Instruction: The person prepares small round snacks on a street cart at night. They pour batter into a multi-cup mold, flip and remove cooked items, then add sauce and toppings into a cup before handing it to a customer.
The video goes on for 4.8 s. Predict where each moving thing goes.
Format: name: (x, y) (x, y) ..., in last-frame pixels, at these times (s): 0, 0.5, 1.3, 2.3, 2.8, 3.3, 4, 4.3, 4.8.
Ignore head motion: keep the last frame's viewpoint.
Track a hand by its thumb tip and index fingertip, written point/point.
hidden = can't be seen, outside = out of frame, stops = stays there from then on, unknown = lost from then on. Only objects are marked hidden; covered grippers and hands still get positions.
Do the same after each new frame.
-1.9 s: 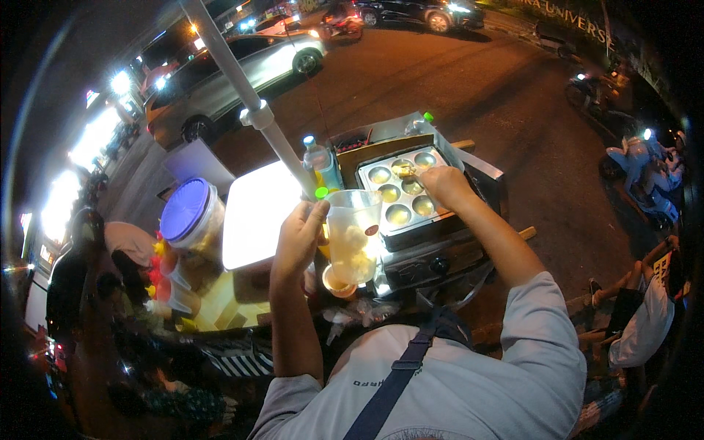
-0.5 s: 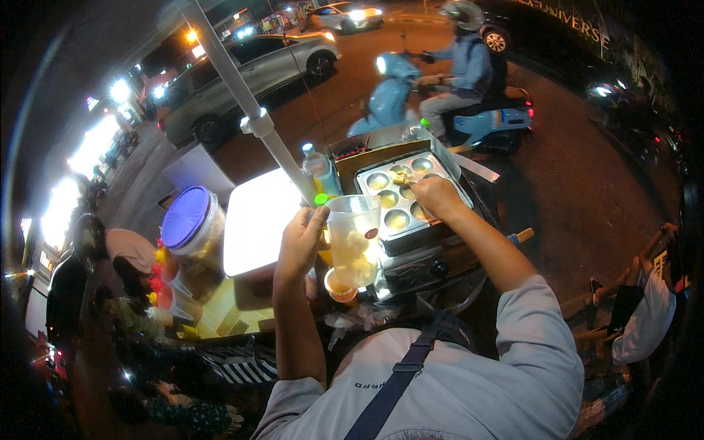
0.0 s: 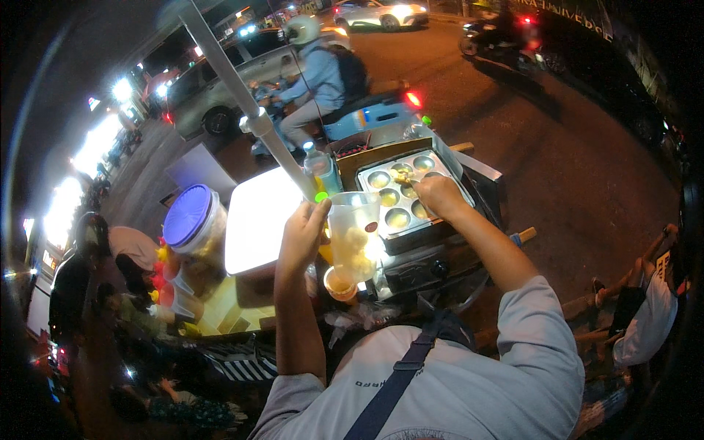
clear plastic measuring jug: (354, 233) (368, 201) (363, 193) (348, 229) (351, 232) (356, 234) (362, 229) (321, 242) (232, 328)
metal spoon: (408, 179) (415, 172) (426, 160) (412, 175) (424, 177) (430, 177) (405, 196) (425, 171) (346, 188)
left hand: (326, 201)/(326, 216) (366, 149)/(356, 166) (350, 146)/(344, 163) (306, 209)/(313, 220) (308, 212)/(316, 221) (314, 215)/(320, 223) (312, 215)/(321, 224) (261, 254)/(272, 255) (203, 361)/(211, 354)
right hand: (421, 192)/(424, 193) (426, 177)/(425, 174) (446, 161)/(444, 161) (429, 170)/(426, 172) (445, 174)/(443, 176) (452, 175)/(450, 178) (435, 202)/(426, 195) (444, 176)/(435, 175) (356, 186)/(355, 183)

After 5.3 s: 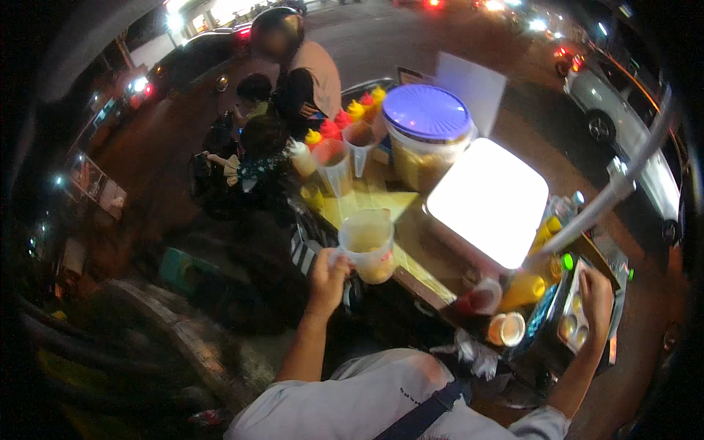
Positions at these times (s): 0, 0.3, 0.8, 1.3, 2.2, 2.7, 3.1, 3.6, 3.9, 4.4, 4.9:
clear plastic measuring jug: (367, 245) (382, 210) (403, 191) (393, 186) stops
red squeeze bottle: (344, 123) (344, 123) (344, 123) (344, 123) (344, 123) (344, 123) (351, 130) (343, 115) (323, 76) (394, 231) (439, 253)
left hand: (343, 256)/(344, 256) (365, 226)/(364, 224) (389, 209)/(387, 206) (368, 208)/(361, 204) (249, 301)/(274, 312) (317, 147)/(317, 148) (350, 132)/(347, 123) (345, 108)/(340, 96) (324, 75)/(320, 55) (388, 232)/(396, 198) (389, 206)/(379, 184)
right hand: (580, 278)/(582, 280) (508, 356)/(507, 360) (420, 347)/(418, 353) (445, 333)/(445, 339) (451, 324)/(452, 330) (443, 342)/(443, 348) (438, 349)/(438, 356) (428, 354)/(428, 360) (408, 352)/(410, 355) (374, 251)/(403, 224) (426, 250)/(450, 236)

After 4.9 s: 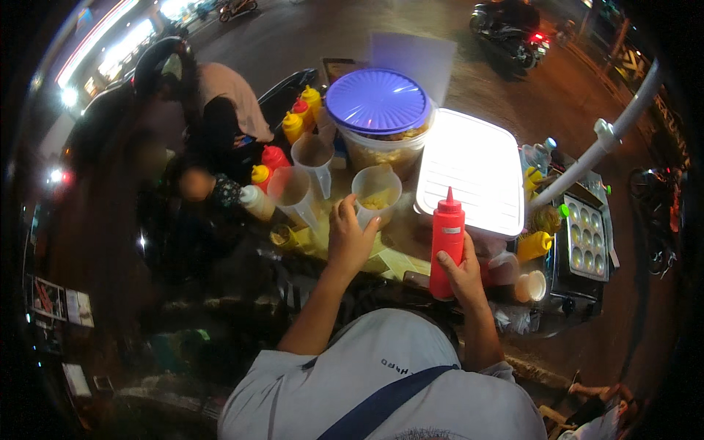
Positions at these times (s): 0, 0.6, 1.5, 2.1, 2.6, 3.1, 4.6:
clear plastic measuring jug: (376, 195) (386, 222) (389, 222) (390, 222) (391, 222) (390, 220) (395, 212)
red squeeze bottle: (447, 247) (440, 219) (440, 217) (442, 216) (441, 214) (440, 215) (442, 208)
left hand: (375, 219)/(355, 199) (377, 252)/(367, 241) (383, 254)/(369, 242) (385, 251)/(372, 240) (385, 252)/(372, 240) (383, 252)/(370, 240) (384, 237)/(377, 228)
right hand: (438, 253)/(450, 226) (442, 233)/(437, 212) (435, 237)/(438, 218) (442, 232)/(441, 214) (435, 231)/(439, 218) (437, 229)/(439, 218) (432, 237)/(445, 218)

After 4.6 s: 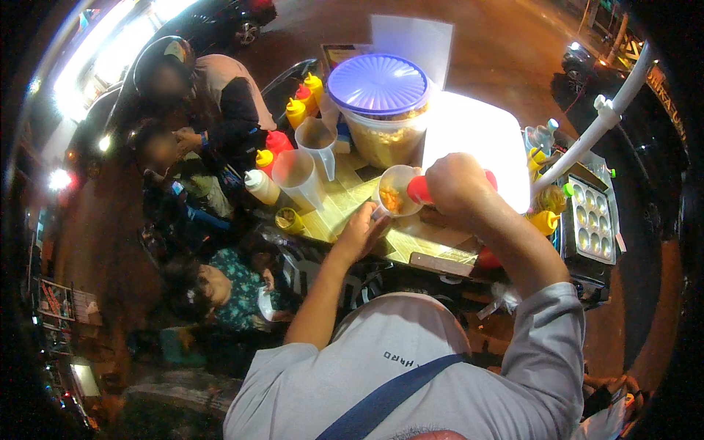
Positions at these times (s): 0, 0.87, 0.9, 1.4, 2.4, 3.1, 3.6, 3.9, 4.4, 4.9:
red squeeze bottle: (447, 187) (431, 202) (434, 207) (435, 199) (434, 182) (340, 189) (272, 115) (272, 117) (281, 127) (288, 126)
left hand: (389, 218)/(382, 210) (383, 221)/(377, 213) (382, 221)/(377, 214) (386, 223)/(379, 214) (384, 209)/(378, 206) (335, 182)/(310, 154) (279, 107)/(254, 95) (279, 112)/(261, 98) (289, 131)/(281, 124) (348, 202)/(334, 186)
right hand: (437, 215)/(449, 195) (437, 227)/(444, 190) (436, 233)/(445, 194) (448, 225)/(449, 187) (434, 203)/(434, 177) (377, 241)/(390, 187) (452, 273)/(460, 251) (487, 287)/(498, 268) (537, 164)/(539, 157) (539, 139)/(542, 142)

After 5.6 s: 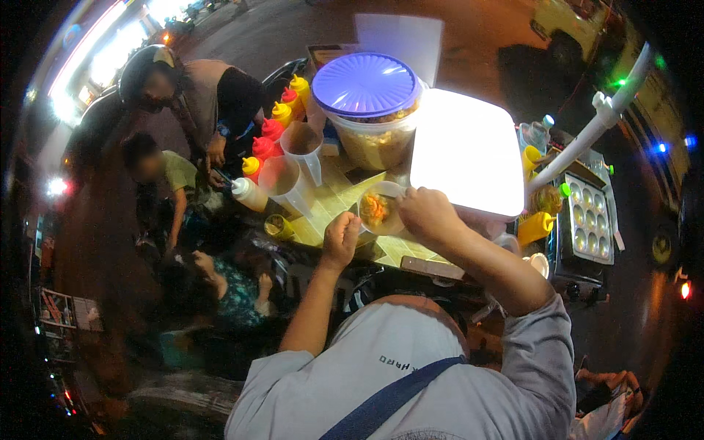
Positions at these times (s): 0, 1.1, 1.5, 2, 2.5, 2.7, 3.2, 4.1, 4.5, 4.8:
metal spoon: (394, 199) (391, 219) (393, 222) (391, 223) (394, 214) (393, 210) (395, 208) (390, 224) (396, 206) (399, 203)
left hand: (355, 218)/(354, 224) (358, 227)/(354, 234) (361, 231)/(359, 238) stops
right hand: (407, 213)/(408, 205) (408, 225)/(409, 222) (412, 227)/(414, 228) (406, 224)/(411, 224) (411, 225)/(410, 223) (408, 226)/(410, 227) (410, 230)/(411, 231) (410, 230)/(413, 229) (407, 225)/(408, 227) (407, 220)/(407, 220)

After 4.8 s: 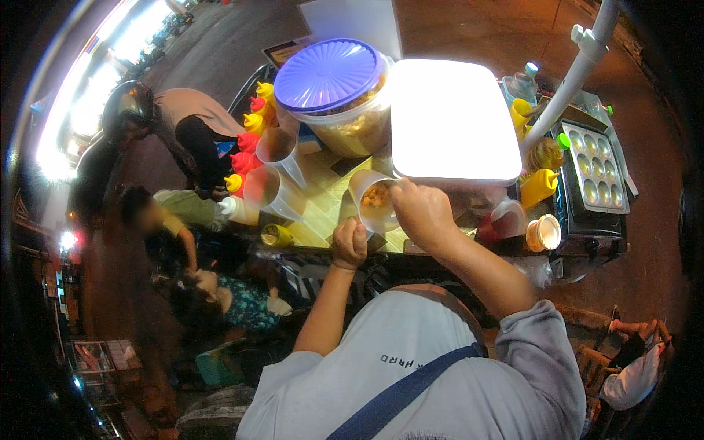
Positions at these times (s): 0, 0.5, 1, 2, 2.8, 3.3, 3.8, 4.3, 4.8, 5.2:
metal spoon: (386, 188) (376, 191) (376, 200) (382, 193) (375, 181) (371, 205) (382, 186) (375, 189) (369, 199) (368, 185)
left hand: (361, 225)/(359, 230) (352, 223)/(355, 228) (355, 225)/(357, 229) (360, 224)/(359, 229) (355, 218)/(355, 224) (358, 221)/(356, 228) (355, 219)/(356, 225) (353, 218)/(354, 224) (358, 215)/(357, 220) (355, 212)/(354, 220)
right hand: (397, 204)/(398, 204) (390, 208)/(395, 211) (396, 212)/(399, 213) (396, 209)/(400, 211) (390, 200)/(392, 200) (390, 222)/(392, 220) (390, 207)/(393, 208) (392, 205)/(395, 207) (386, 206)/(389, 209) (384, 202)/(386, 204)

